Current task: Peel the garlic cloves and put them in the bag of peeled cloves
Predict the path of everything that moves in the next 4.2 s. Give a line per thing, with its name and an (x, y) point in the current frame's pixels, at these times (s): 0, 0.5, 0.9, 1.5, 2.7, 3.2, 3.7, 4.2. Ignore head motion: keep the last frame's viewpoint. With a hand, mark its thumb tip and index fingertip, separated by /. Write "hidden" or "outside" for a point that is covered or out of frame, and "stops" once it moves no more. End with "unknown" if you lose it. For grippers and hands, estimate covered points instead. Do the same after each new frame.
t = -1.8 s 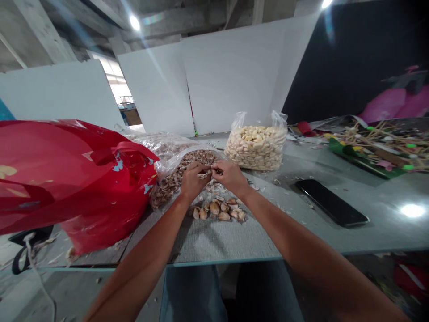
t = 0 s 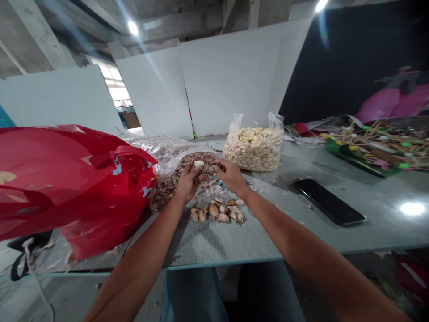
pale garlic clove: (198, 164) (211, 166) hidden hidden hidden hidden hidden hidden
plump garlic clove: hidden hidden hidden hidden hidden (203, 172) (187, 168) (203, 175)
left hand: (200, 167)/(198, 160) (201, 166)/(202, 165) (190, 166)/(189, 164) (185, 162)/(192, 171) (193, 162)/(201, 171) (202, 170)/(204, 168) (190, 169)/(193, 163) (207, 174)/(207, 167)
right hand: (214, 167)/(209, 167) (213, 170)/(209, 165) (265, 95)/(263, 94) (216, 216)/(208, 206) (203, 202)/(200, 196) (210, 177)/(210, 172) (197, 208)/(187, 211) (208, 175)/(203, 170)

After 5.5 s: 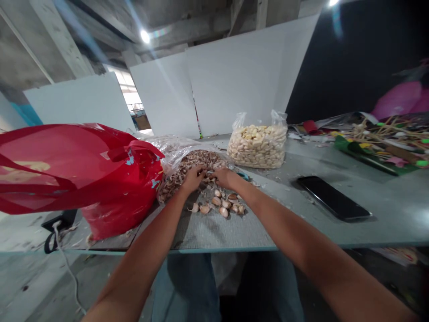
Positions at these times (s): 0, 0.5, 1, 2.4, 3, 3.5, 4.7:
plump garlic clove: (207, 174) (210, 168) (207, 173) (208, 174) (199, 172) (205, 172) (202, 170)
right hand: (216, 181)/(210, 180) (209, 169)/(208, 168) (209, 173)/(208, 173) (211, 175)/(209, 173) (217, 168)/(218, 171) (208, 175)/(207, 171) (208, 175)/(211, 175)

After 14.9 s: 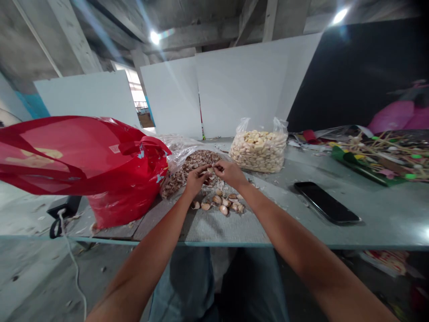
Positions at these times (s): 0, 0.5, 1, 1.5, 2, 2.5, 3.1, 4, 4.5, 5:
plump garlic clove: (210, 170) (209, 169) (209, 169) (210, 171) (206, 167) (209, 170) (208, 170) (209, 171) (219, 163) hidden
left hand: (213, 173)/(212, 165) (211, 172)/(210, 164) (213, 174)/(212, 165) (213, 175)/(212, 167) (209, 170)/(207, 162) (211, 172)/(210, 170) (210, 170)/(208, 171) (211, 171)/(210, 171) (197, 164)/(200, 173) (200, 166)/(202, 177)
right hand: (215, 169)/(212, 169) (214, 169)/(211, 166) (212, 170)/(213, 170) (214, 172)/(214, 172) (219, 168)/(215, 168) (210, 172)/(209, 169) (210, 172)/(211, 171) (212, 174)/(210, 171) (215, 165)/(215, 162) (271, 95)/(269, 100)

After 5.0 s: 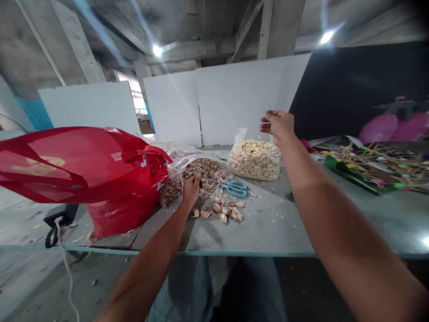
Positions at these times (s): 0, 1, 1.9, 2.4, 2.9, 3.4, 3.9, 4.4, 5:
small brownish garlic clove: (196, 213) (202, 178) (200, 177) (202, 176) (204, 175) (205, 176) (205, 177) (206, 179) (200, 176)
left hand: (200, 174)/(202, 185) (193, 169)/(198, 176) (197, 170)/(201, 177) unknown
right hand: (267, 109)/(264, 113) (198, 180)/(199, 184) (200, 175)/(200, 178) (207, 175)/(203, 174) (204, 177)/(202, 172) (207, 176)/(207, 175) (207, 179)/(206, 175) (209, 179)/(207, 180) (211, 176)/(210, 177)

